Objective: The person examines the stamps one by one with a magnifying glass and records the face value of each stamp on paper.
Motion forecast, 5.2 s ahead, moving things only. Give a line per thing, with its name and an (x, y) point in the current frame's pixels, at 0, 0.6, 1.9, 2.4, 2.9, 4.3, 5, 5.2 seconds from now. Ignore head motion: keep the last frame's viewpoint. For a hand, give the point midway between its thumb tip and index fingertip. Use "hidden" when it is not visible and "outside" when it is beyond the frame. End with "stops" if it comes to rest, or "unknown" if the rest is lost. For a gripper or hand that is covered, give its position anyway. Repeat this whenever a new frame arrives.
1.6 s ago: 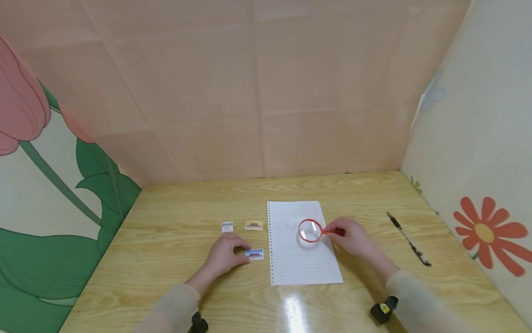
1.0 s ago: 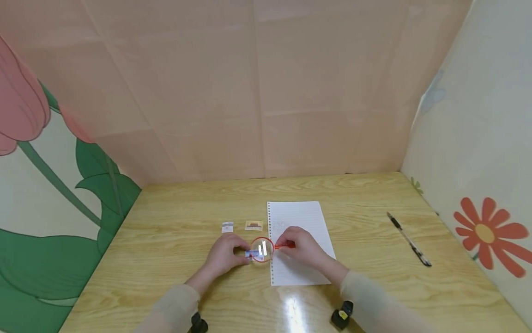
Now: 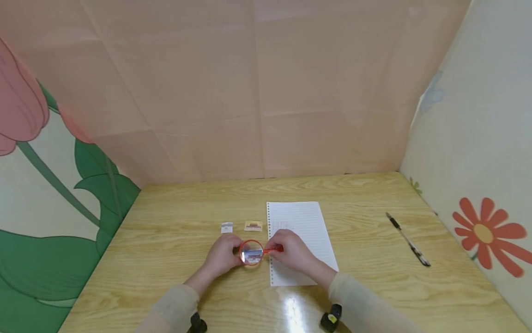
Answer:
red magnifying glass: (256, 253) (256, 253) (340, 222) (353, 218) stops
right hand: (277, 252) (277, 252) (360, 228) (374, 224) (376, 223) (405, 216) (404, 221) (404, 222)

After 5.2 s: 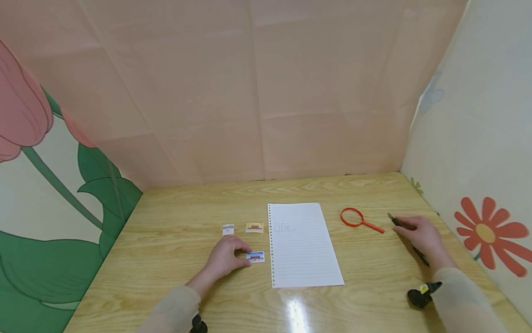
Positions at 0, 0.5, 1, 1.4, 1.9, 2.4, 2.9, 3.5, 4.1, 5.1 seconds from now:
black pen: (410, 241) (398, 225) (392, 222) (378, 236) (348, 244) (340, 223) (335, 216) (325, 216) stops
left hand: (261, 257) (261, 258) (261, 258) (270, 258) (303, 258) (313, 253) (309, 255) (309, 255) unknown
right hand: (405, 222) (406, 224) (399, 220) (374, 217) (345, 223) (330, 219) (323, 217) stops

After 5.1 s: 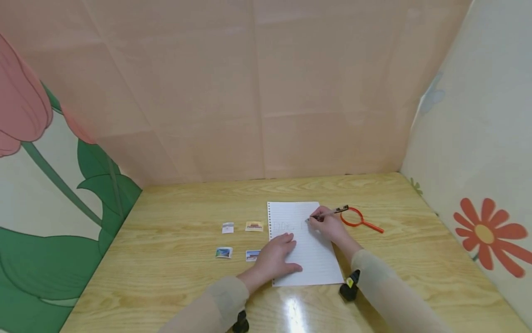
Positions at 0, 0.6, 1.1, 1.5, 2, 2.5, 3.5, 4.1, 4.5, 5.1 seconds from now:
black pen: (327, 214) (326, 216) (328, 216) (328, 220) (327, 215) (334, 214) (336, 218) (334, 214) (342, 215) (342, 215)
right hand: (321, 219) (319, 222) (322, 222) (321, 227) (320, 220) (326, 220) (329, 224) (326, 219) (333, 219) (333, 220)

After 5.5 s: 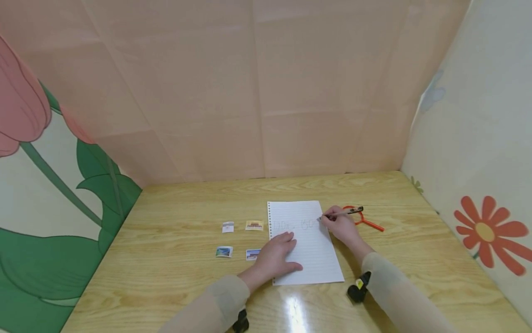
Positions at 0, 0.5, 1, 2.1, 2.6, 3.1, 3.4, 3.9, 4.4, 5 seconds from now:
black pen: (341, 215) (346, 216) (342, 217) (342, 217) (345, 219) (357, 222) (365, 231) (356, 239) (372, 234) (399, 233)
right hand: (334, 218) (337, 220) (335, 221) (334, 223) (335, 224) (342, 222) (351, 222) (357, 218) (368, 216) (397, 215)

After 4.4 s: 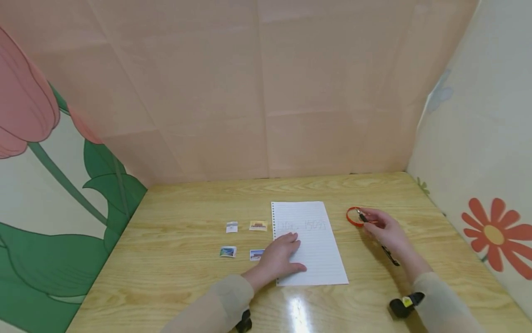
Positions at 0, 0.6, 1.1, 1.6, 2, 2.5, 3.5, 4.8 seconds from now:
black pen: (377, 236) (404, 236) (408, 234) (404, 225) (411, 234) (411, 236) (401, 223) (401, 223)
right hand: (373, 217) (403, 217) (407, 217) (409, 218) (411, 219) (412, 220) (382, 218) (381, 225)

